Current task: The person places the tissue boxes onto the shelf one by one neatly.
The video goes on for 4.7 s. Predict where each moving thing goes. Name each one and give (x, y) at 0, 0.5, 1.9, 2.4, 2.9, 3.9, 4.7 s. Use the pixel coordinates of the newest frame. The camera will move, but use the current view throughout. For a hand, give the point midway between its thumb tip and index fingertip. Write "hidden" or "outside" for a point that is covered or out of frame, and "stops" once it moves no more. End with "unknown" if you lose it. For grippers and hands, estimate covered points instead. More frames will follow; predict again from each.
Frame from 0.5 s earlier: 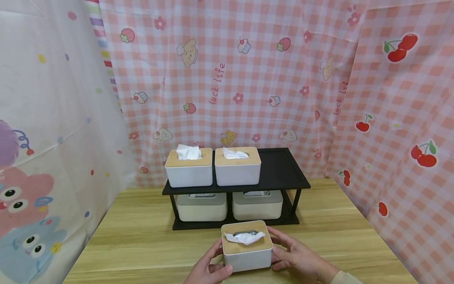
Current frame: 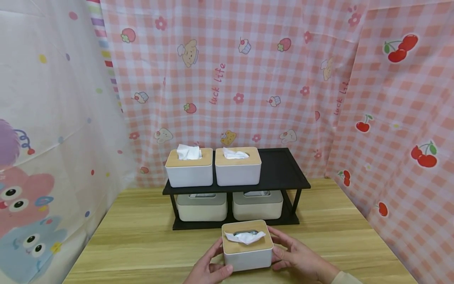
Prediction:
white tissue box with wooden lid: (248, 246) (248, 245) (253, 239) (259, 234) (265, 228) (288, 208) (297, 195)
left hand: (226, 244) (227, 243) (231, 236) (237, 232) (242, 225) (264, 209) (272, 195)
right hand: (267, 230) (267, 229) (274, 224) (280, 221) (286, 216) (311, 200) (319, 189)

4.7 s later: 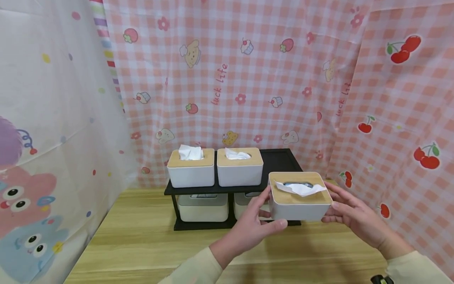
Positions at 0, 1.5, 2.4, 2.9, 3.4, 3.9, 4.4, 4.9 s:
white tissue box with wooden lid: (299, 196) (298, 187) (292, 178) (290, 175) (288, 173) stops
left hand: (275, 196) (275, 187) (271, 185) (271, 184) (270, 183) (272, 185) (276, 189) (277, 187)
right hand: (321, 190) (319, 181) (312, 175) stops

